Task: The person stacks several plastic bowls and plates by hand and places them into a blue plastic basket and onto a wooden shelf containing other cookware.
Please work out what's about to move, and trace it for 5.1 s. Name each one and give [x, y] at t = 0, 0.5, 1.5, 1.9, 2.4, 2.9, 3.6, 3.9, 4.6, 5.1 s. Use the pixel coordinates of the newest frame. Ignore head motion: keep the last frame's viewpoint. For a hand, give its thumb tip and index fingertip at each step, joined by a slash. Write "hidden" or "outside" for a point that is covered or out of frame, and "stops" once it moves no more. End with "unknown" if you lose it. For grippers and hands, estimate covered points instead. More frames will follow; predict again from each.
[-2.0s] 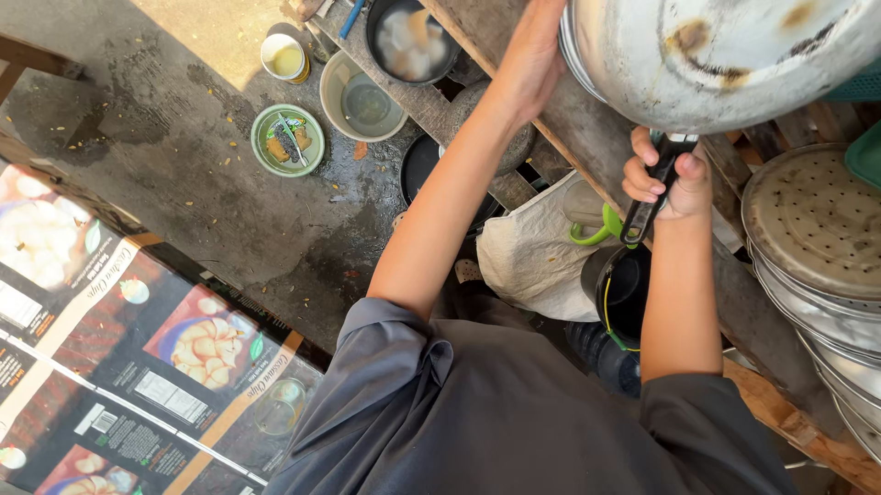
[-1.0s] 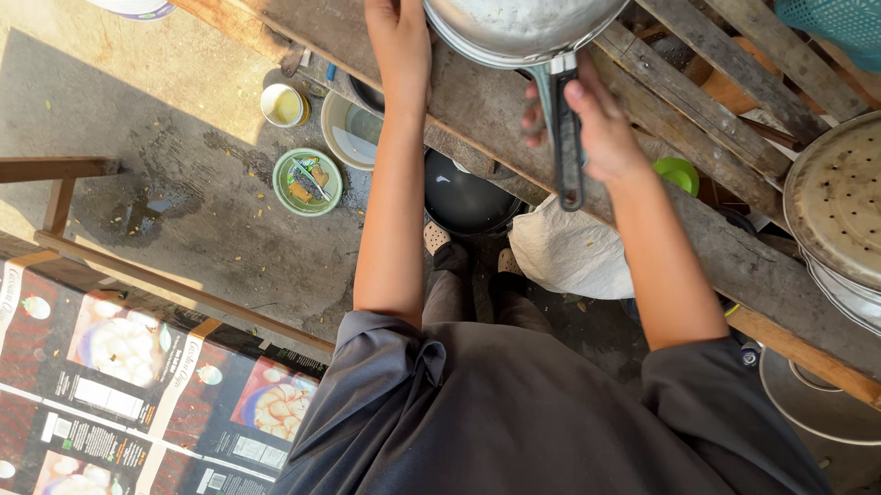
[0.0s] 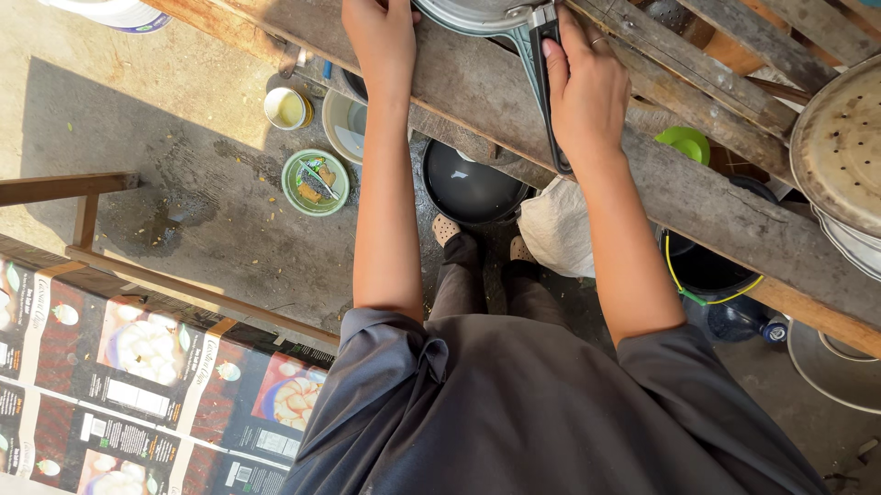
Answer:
metal saucepan with black handle: [482, 12] [517, 12] stops
green mug with plastic spoons: hidden hidden outside outside outside outside outside outside outside [535, 457]
left hand: outside [427, 67]/[381, 41] [575, 444]/[560, 434] outside outside outside outside/[575, 493] outside/[571, 492] [568, 488]/[564, 475] [534, 449]/[528, 439]
right hand: [547, 44]/[559, 6] [583, 102]/[600, 58] [587, 480]/[565, 478] outside outside outside [546, 478]/[544, 476] [500, 448]/[493, 436] [492, 460]/[477, 458] [545, 415]/[521, 399]

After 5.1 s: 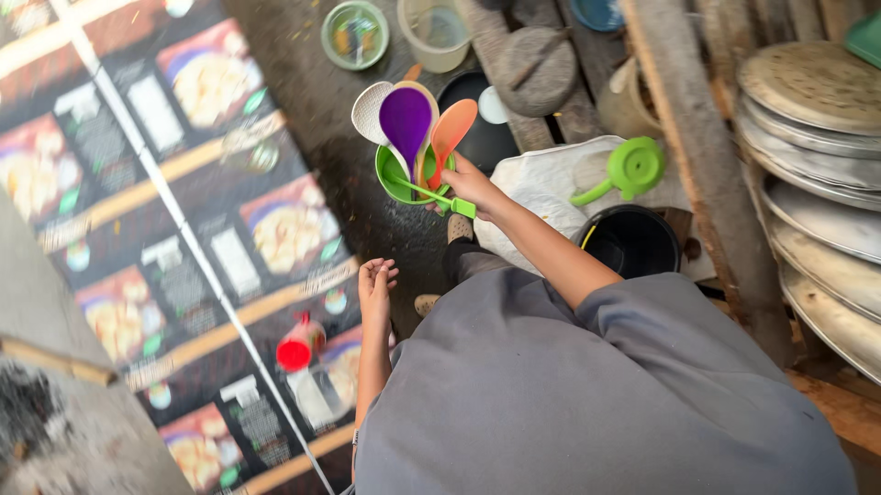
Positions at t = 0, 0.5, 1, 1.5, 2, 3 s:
green mug with plastic spoons: [413, 165] [570, 45] outside outside outside hidden
left hand: [383, 267]/[383, 261] [520, 148]/[503, 93] [575, 9]/outside outside outside outside
right hand: [437, 173]/[426, 155] [578, 93]/[574, 59] outside unknown

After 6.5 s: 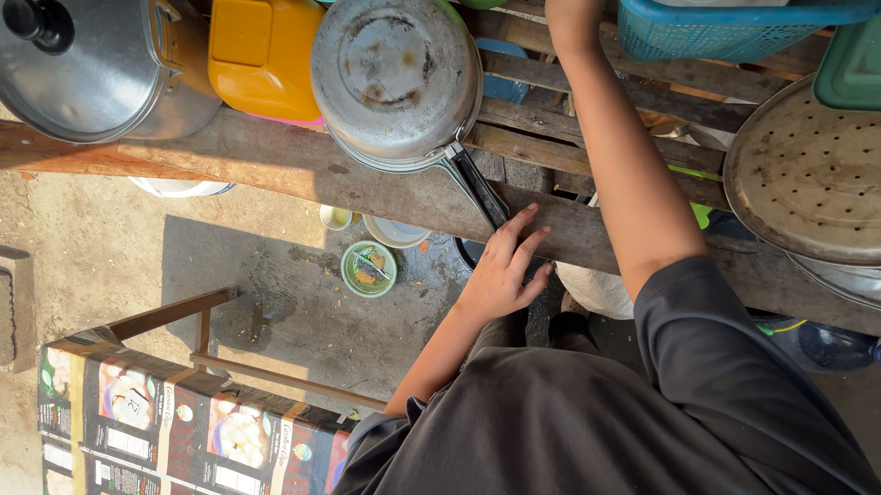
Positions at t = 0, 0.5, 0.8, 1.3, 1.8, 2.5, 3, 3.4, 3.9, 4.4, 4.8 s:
green mug with plastic spoons: hidden hidden [492, 4] outside outside hidden hidden hidden hidden hidden hidden
left hand: [549, 269]/[546, 229] [543, 268]/[539, 229] [541, 196]/[523, 137] [509, 10]/outside [517, 85]/[485, 37] [570, 306]/[524, 263] outside/[544, 475] outside outside outside outside

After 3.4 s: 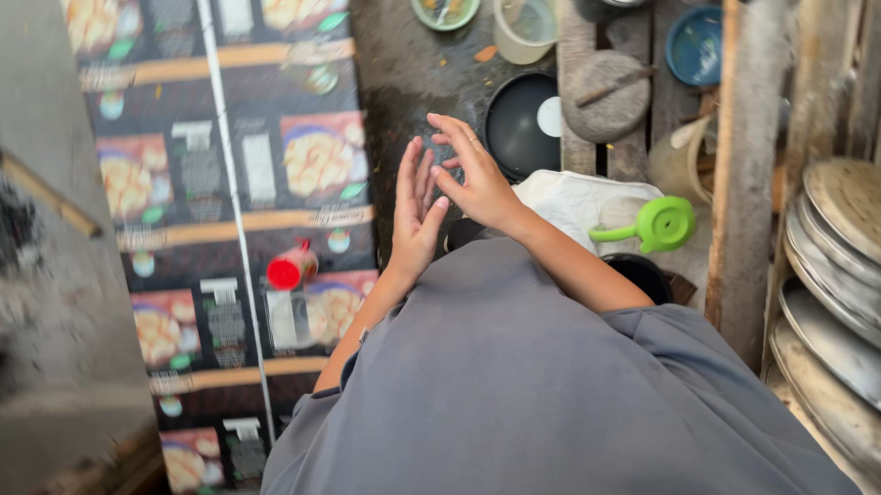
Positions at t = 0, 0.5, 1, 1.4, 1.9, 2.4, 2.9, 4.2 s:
red patterned mug: [290, 268] [290, 268] [290, 268] [296, 269] [281, 251] [294, 255] [303, 252] [733, 119]
clear plastic bowl: [300, 316] [300, 316] [300, 316] [303, 319] [313, 311] [315, 315] [315, 309] [553, 98]
left hand: [441, 203]/[411, 148] [282, 355]/[242, 351] [298, 406]/[278, 409] [330, 343]/[319, 340] [329, 324]/[309, 338] [320, 320]/[308, 331] [324, 321]/[313, 324] [521, 106]/[525, 100]
right hand: [439, 172]/[431, 119] [322, 279]/[293, 249] [331, 280]/[277, 269] [317, 273]/[275, 268] [305, 262]/[280, 230] [314, 267]/[313, 235] [321, 259]/[308, 250] [775, 138]/[727, 107]

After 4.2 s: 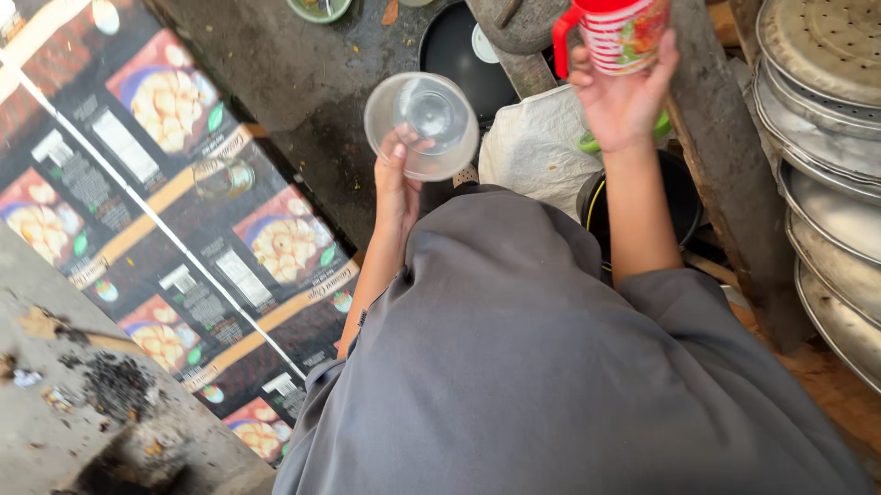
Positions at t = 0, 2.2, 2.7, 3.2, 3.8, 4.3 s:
red patterned mug: [621, 30] outside stops
left hand: [399, 147]/[406, 126] outside outside [450, 10]/outside [270, 76]/[207, 30] [203, 231]/[175, 250]

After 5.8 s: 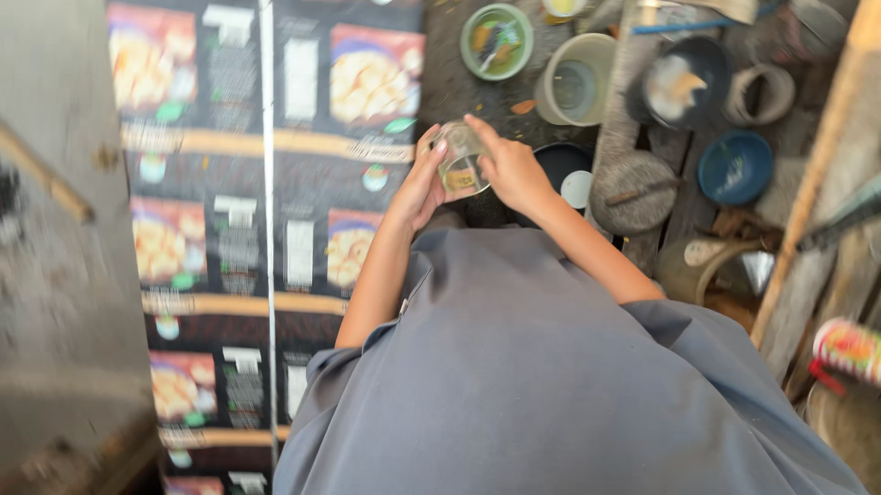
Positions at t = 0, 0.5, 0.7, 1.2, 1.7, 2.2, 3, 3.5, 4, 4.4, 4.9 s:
clear glass mug: [461, 159] [689, 215] [751, 256] [815, 297] outside outside stops
left hand: [439, 141]/[444, 126] [683, 203]/[681, 159] [743, 252]/[762, 201] [777, 301]/[856, 276] [868, 275]/outside [834, 278]/outside [831, 281]/outside [826, 271]/[869, 258] [813, 252]/[857, 244] [791, 199]/[820, 195] [768, 136]/[804, 126]
right hand: [483, 160]/[470, 114] [663, 255]/[725, 203] [753, 299]/[775, 259] [786, 300]/[838, 289] [872, 275]/outside [867, 273]/outside [861, 267]/outside [870, 265]/outside [834, 290]/outside [801, 336]/[852, 368] [776, 356]/[829, 390]

